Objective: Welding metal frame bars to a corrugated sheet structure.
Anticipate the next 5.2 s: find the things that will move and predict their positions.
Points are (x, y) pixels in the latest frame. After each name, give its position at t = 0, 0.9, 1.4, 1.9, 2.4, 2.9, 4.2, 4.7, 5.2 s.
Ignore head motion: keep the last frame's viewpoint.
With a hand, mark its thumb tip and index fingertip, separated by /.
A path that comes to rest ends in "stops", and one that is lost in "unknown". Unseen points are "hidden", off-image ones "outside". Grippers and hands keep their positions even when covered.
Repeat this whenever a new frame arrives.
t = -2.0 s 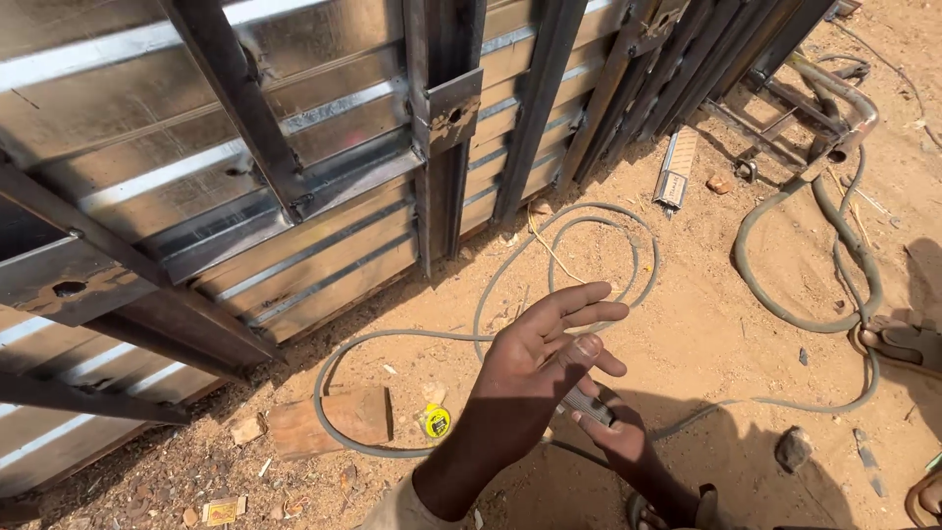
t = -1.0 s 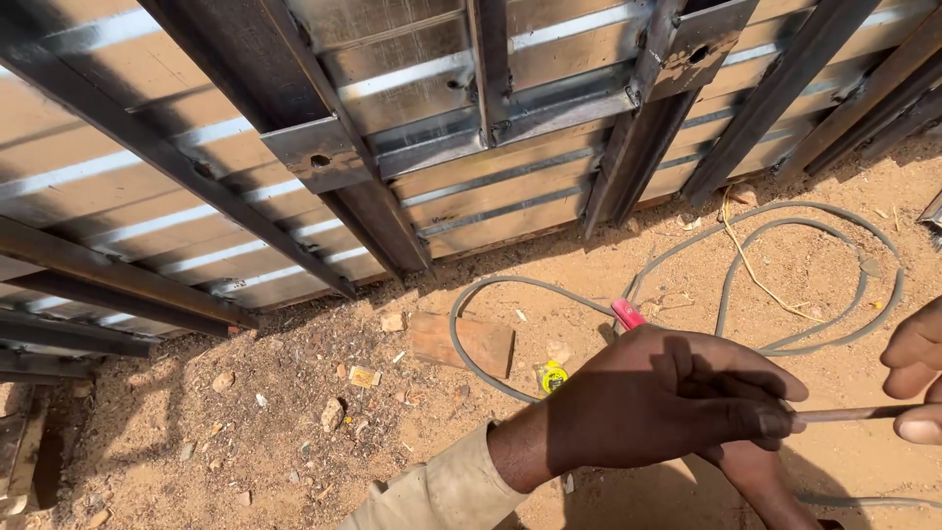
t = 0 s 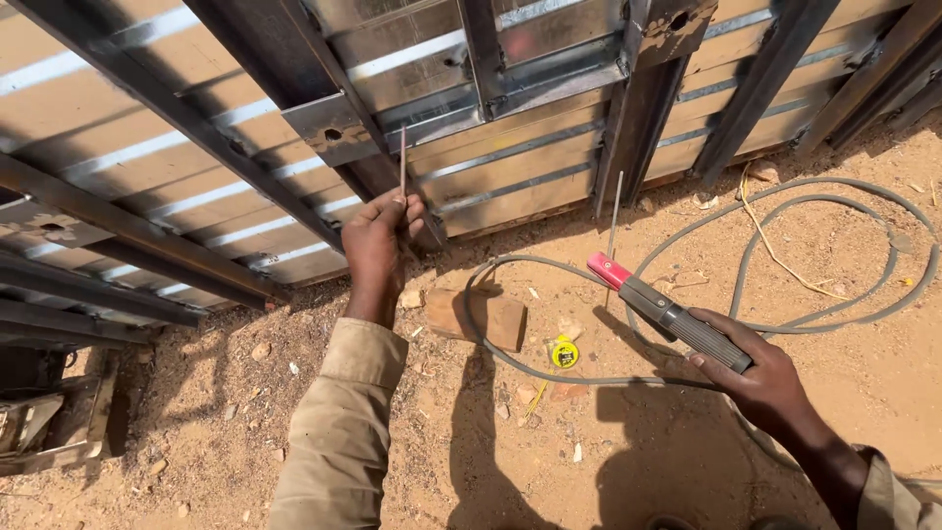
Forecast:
red-tipped welding electrode holder: (665, 312) (653, 245) (588, 147) (569, 154) (554, 131) (540, 130) (535, 120) (541, 117) (551, 94)
short thin metal rod: (403, 168) (394, 187) (404, 169) (404, 180) (404, 176) (402, 171) (396, 168) (406, 178) (392, 172)
left hand: (400, 198)/(407, 190) (389, 200)/(397, 190) (403, 185)/(413, 184) (399, 200)/(414, 198) (396, 190)/(411, 181) (400, 179)/(415, 182) (394, 182)/(411, 185) (407, 191)/(424, 188) (396, 176)/(415, 163)
right hand: (692, 359)/(695, 314) (736, 274)/(715, 217) (671, 139)/(635, 122) (644, 144)/(614, 126) (626, 127)/(599, 122) (612, 127)/(585, 127) (628, 113)/(577, 132) (631, 111)/(585, 135) (646, 98)/(589, 116)

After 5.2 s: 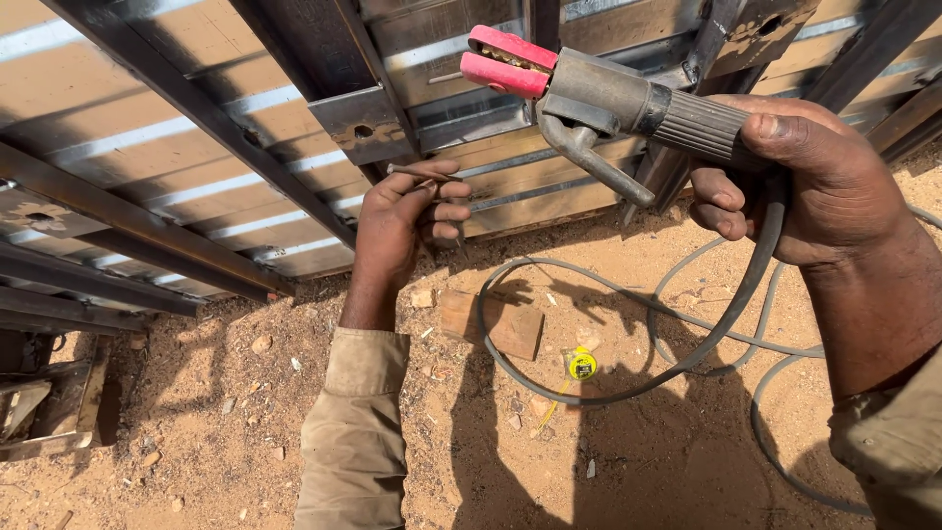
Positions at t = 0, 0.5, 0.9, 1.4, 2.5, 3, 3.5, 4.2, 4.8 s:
red-tipped welding electrode holder: (633, 103) (626, 93) (610, 115) (602, 112) (584, 133) (583, 149) (558, 158) (537, 166) (537, 163)
short thin metal rod: (424, 174) (442, 178) (424, 168) (424, 170) (426, 163) (418, 158) stops
left hand: (429, 179)/(450, 164) (428, 182)/(436, 188) (424, 190)/(434, 165) (425, 171)/(429, 181) (427, 176)/(430, 173) (417, 172)/(393, 181) stops
right hand: (761, 118)/(673, 130) (747, 112)/(669, 124) (724, 120)/(650, 136) (708, 121)/(641, 141) (685, 137)/(615, 151) (678, 185)/(613, 171) (597, 200)/(586, 208) (578, 207)/(570, 220) (580, 203)/(567, 217)

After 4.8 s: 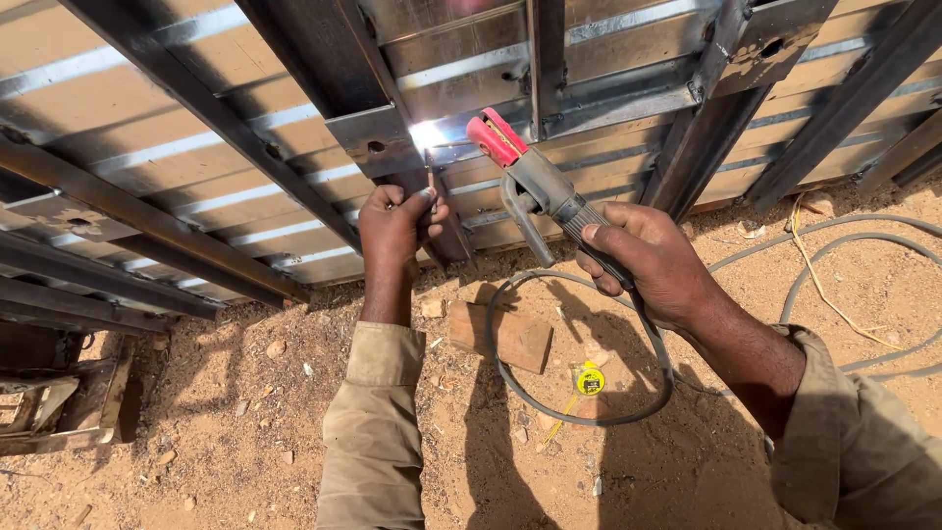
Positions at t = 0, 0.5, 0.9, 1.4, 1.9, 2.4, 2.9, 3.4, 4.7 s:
red-tipped welding electrode holder: (549, 188) (558, 184) (562, 182) (556, 179) (544, 187) (536, 191) (541, 195) (532, 201) (552, 194)
left hand: (426, 190)/(403, 199) (427, 191)/(403, 199) (425, 191)/(400, 200) (437, 195)/(439, 199) (438, 194)/(446, 206) (442, 198)/(450, 217) (443, 197)/(452, 220) (436, 197)/(449, 220) (446, 205)/(453, 223)
right hand: (590, 228)/(577, 241) (597, 222)/(581, 235) (600, 219)/(583, 234) (597, 224)/(579, 236) (580, 226)/(568, 242) (575, 234)/(570, 249) (577, 235)/(569, 250) (571, 241)/(561, 250) (591, 229)/(573, 243)

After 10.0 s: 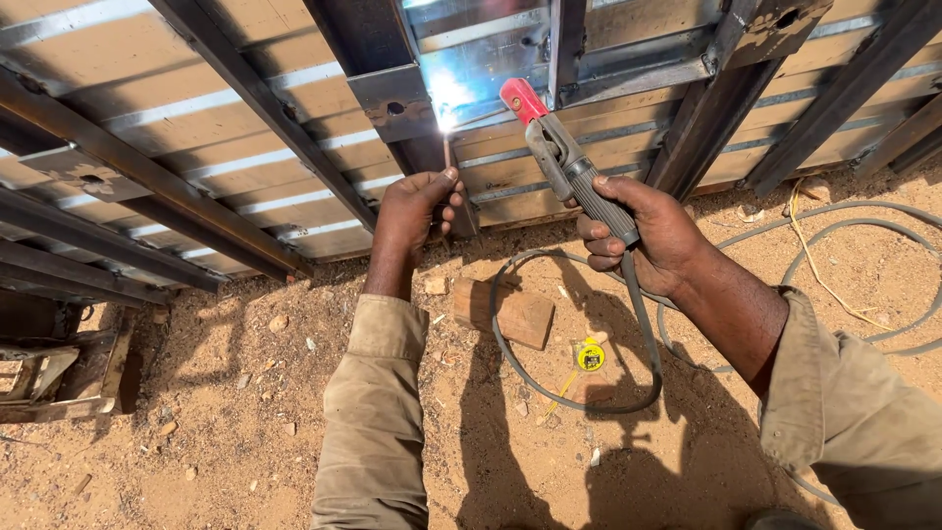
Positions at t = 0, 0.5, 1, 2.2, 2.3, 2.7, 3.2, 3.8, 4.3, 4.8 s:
red-tipped welding electrode holder: (567, 156) (564, 157) (562, 158) (545, 170) (544, 170) (544, 170) (544, 168) (539, 167) (537, 169) (554, 150)
left hand: (452, 171)/(457, 190) (453, 170)/(457, 190) (452, 170)/(457, 190) (455, 173)/(459, 190) (456, 172)/(460, 190) (454, 171)/(461, 188) (454, 170)/(463, 184) (456, 173)/(466, 186) (467, 168)/(481, 178) (452, 182)/(459, 193)
right hand: (603, 177)/(574, 200) (603, 182)/(583, 200) (600, 184)/(580, 205) (578, 201)/(567, 219) (577, 201)/(563, 218) (576, 201)/(564, 218) (579, 200)/(565, 215) (571, 198)/(553, 213) (568, 199)/(556, 208) (583, 194)/(567, 200)

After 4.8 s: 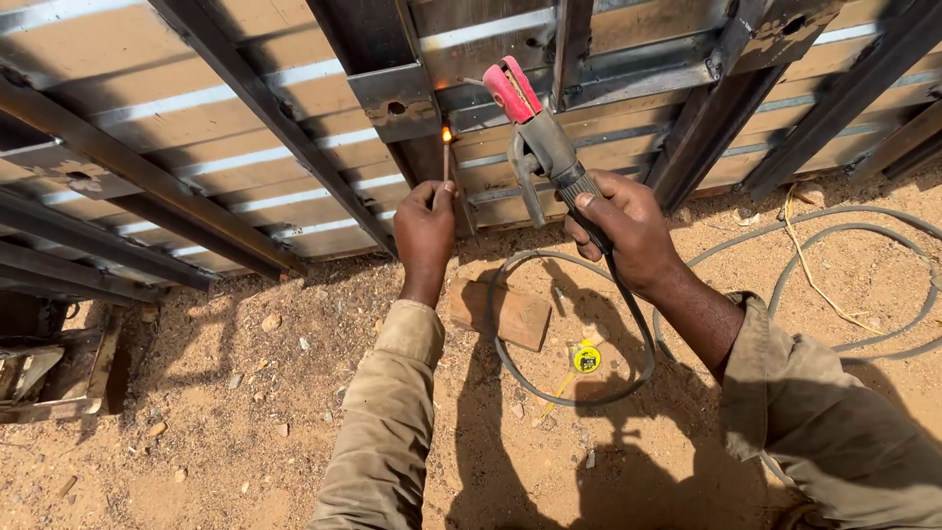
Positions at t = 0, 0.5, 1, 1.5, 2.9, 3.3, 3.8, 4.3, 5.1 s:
red-tipped welding electrode holder: (553, 152) (563, 155) (562, 169) (561, 166) (561, 171) (558, 173) (551, 184) (552, 170) (526, 186)
short thin metal rod: (446, 159) (445, 155) (441, 166) (436, 159) (432, 159) (436, 158) (432, 164) (426, 154) (433, 160)
left hand: (447, 183)/(454, 194) (460, 161)/(472, 181) (451, 186)/(449, 184) (445, 177)/(453, 191) (434, 180)/(442, 192) (438, 185)/(445, 196) (432, 181)/(437, 195) (436, 171)/(448, 189) (442, 179)/(449, 199)
right hand: (582, 197)/(565, 202) (591, 202)/(569, 199) (593, 211)/(564, 198) (594, 213)/(564, 201) (593, 217)/(563, 207) (591, 221)/(562, 208) (587, 226)/(558, 207) (591, 221)/(561, 205) (561, 219)/(540, 220)

